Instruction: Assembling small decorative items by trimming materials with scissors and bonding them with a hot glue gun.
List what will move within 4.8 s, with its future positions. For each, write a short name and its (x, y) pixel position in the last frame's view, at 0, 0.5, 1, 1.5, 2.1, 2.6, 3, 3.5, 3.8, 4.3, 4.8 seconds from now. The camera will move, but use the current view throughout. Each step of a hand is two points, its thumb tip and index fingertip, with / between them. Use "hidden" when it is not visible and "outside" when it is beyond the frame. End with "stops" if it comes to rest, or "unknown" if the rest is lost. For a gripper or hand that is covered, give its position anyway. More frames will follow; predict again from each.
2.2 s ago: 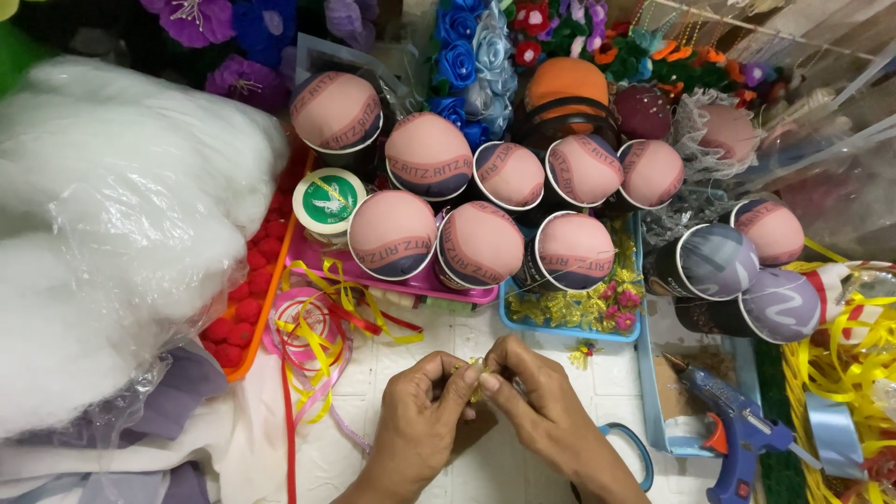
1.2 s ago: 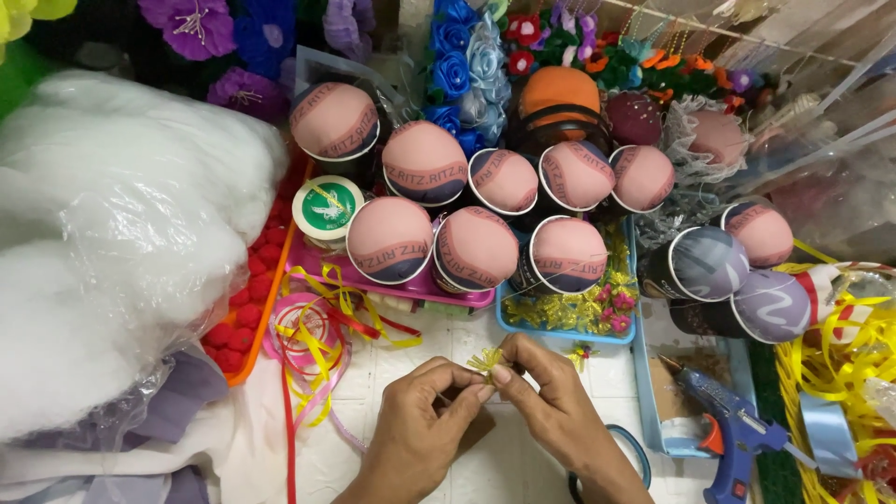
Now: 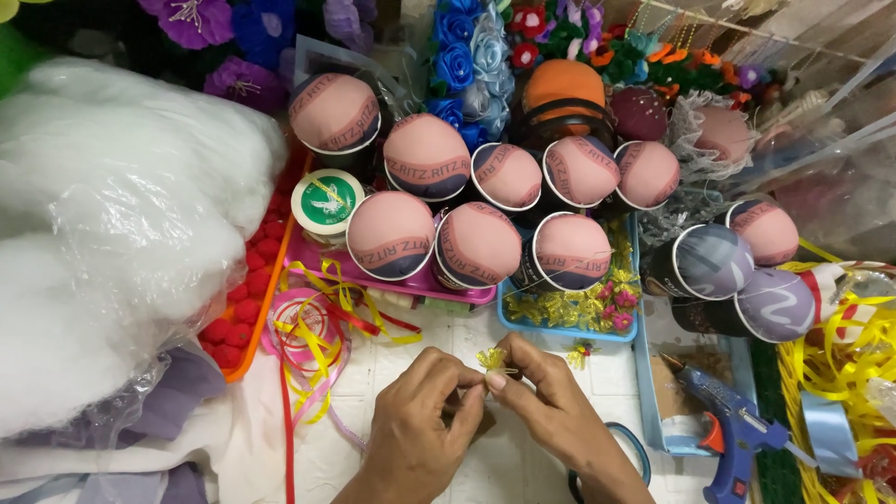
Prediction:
gold tinsel flower: (491, 361) (488, 377) (492, 366) (486, 368) (490, 360) (478, 381) (453, 405) (454, 412) stops
left hand: (474, 384)/(476, 389) (473, 382)/(474, 395) (470, 369)/(474, 368) (465, 366)/(470, 377) (472, 380)/(475, 388) (463, 393)/(459, 397) (425, 445)/(416, 440) (439, 438)/(443, 400) (448, 424)/(449, 406) (444, 414)/(438, 409) (449, 423)/(442, 424)
right hand: (490, 369)/(509, 388) (485, 388)/(518, 404) (488, 378)/(511, 393) (483, 375)/(503, 396) (494, 364)/(505, 385) (483, 377)/(494, 408) (466, 421)/(483, 412) (496, 438)/(474, 409) (499, 437)/(480, 402) (470, 420)/(463, 410) (473, 416)/(475, 410)

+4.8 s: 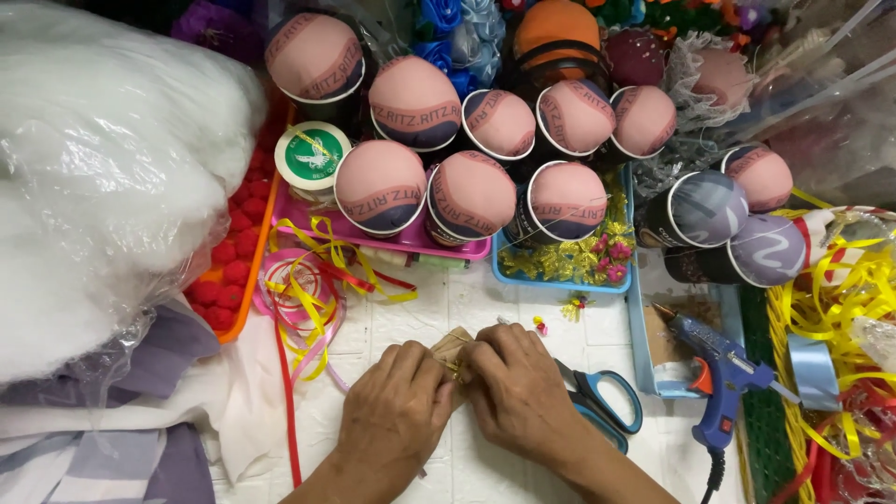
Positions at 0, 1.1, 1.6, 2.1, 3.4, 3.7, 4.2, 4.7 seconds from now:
left hand: (447, 378)/(439, 379) (443, 376)/(438, 369) (469, 378)/(455, 369) (467, 368)/(447, 381) (469, 376)/(452, 379) (460, 378)/(451, 374) (453, 386)/(457, 364) (438, 371)/(446, 360)
right hand: (470, 370)/(471, 364) (511, 384)/(495, 361) (493, 392)/(475, 363) (495, 390)/(476, 366) (499, 402)/(484, 380) (495, 398)/(476, 370) (498, 391)/(483, 370) (487, 391)/(464, 365)

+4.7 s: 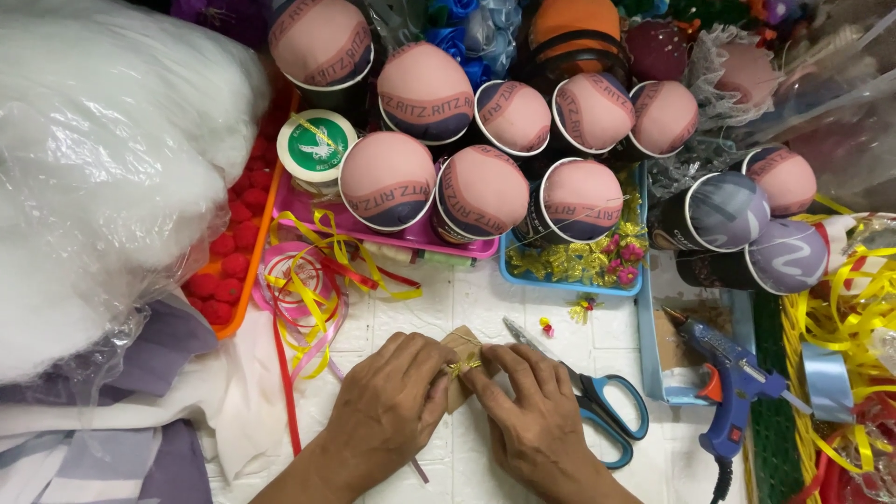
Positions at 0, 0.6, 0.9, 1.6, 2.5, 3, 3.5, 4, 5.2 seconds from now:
left hand: (443, 373)/(451, 362) (454, 378)/(456, 357) (453, 380)/(455, 359) (463, 375)/(472, 362) (452, 384)/(462, 342) (452, 375)/(455, 357) (457, 373)/(470, 367) (467, 381)/(466, 369) (443, 363)/(447, 350)
right hand: (491, 394)/(469, 367) (492, 392)/(473, 364) (487, 392)/(468, 362) (507, 390)/(471, 363) (511, 384)/(494, 362) (517, 388)/(489, 364) (516, 402)/(496, 383) (505, 410)/(473, 384) (722, 408)/(719, 412)

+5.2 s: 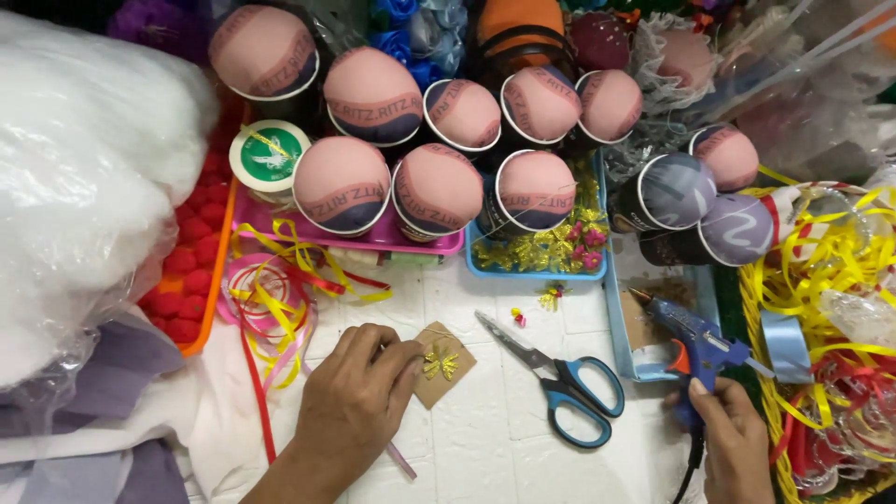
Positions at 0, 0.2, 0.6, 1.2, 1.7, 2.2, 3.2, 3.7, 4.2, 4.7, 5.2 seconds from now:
blue hot glue gun: (699, 342) (697, 343) (735, 359) (566, 387) (539, 376) (538, 373) (533, 373) (532, 373) (526, 376) (568, 367) (760, 366)
left hand: (414, 359)/(417, 347) (414, 362)/(418, 352) (434, 370)/(430, 365) (423, 377)/(413, 357) (430, 376)/(415, 361) (430, 378)/(418, 350) (431, 378)/(419, 350) (430, 375)/(414, 360) (429, 370)/(415, 359) (430, 371)/(414, 364) (433, 376)/(425, 348)
right hand: (693, 380)/(691, 384) (702, 389)/(696, 383) (720, 419)/(732, 362) (577, 423)/(592, 443) (551, 409)/(548, 405) (552, 407)/(562, 419) (548, 409)/(558, 405) (547, 408)/(556, 404) (540, 410)/(564, 417) (577, 400)/(570, 388) (748, 408)/(709, 394)

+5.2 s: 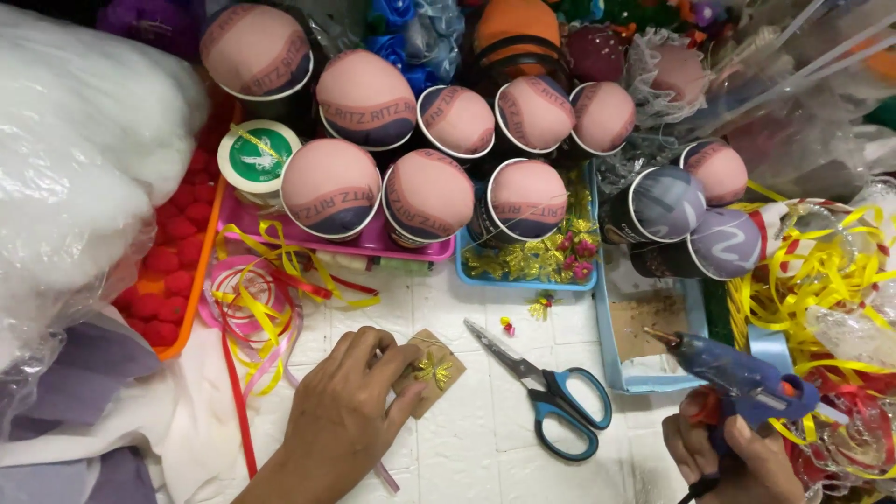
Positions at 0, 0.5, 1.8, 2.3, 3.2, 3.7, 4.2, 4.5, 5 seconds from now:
blue hot glue gun: (746, 381) (765, 382) (611, 407) (571, 399) stops
tiny yellow flower bead: (505, 322) (505, 322) hidden (437, 394) stops
left hand: (420, 384)/(412, 355) (454, 325)/(476, 325) (452, 365)/(456, 367) (419, 389)/(423, 391) stops
right hand: (734, 423)/(696, 407) (762, 422)/(708, 405) (610, 447)/(578, 432) (571, 442)/(559, 410) (567, 436)/(554, 423) (569, 442)/(564, 407) (568, 435)/(555, 416) (568, 433)/(556, 425) (576, 437)/(576, 397)

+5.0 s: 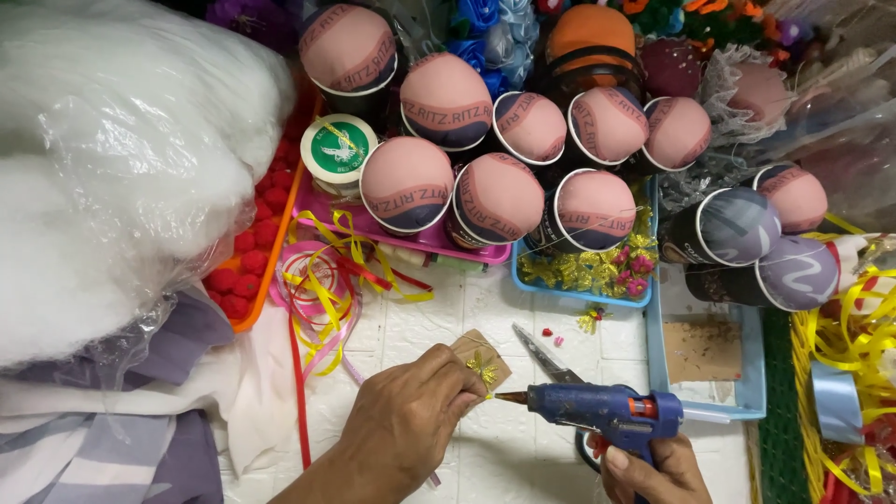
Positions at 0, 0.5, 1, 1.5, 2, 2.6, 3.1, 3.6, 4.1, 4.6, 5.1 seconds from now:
right hand: (613, 454)/(614, 413) (606, 445)/(585, 438) (608, 446)/(590, 440) (606, 453)/(600, 439) (611, 452)/(603, 416) (607, 455)/(600, 432) (606, 456)/(616, 402) (631, 450)/(630, 428) (617, 452)/(589, 449) (619, 458)/(617, 422) (617, 462)/(622, 419)

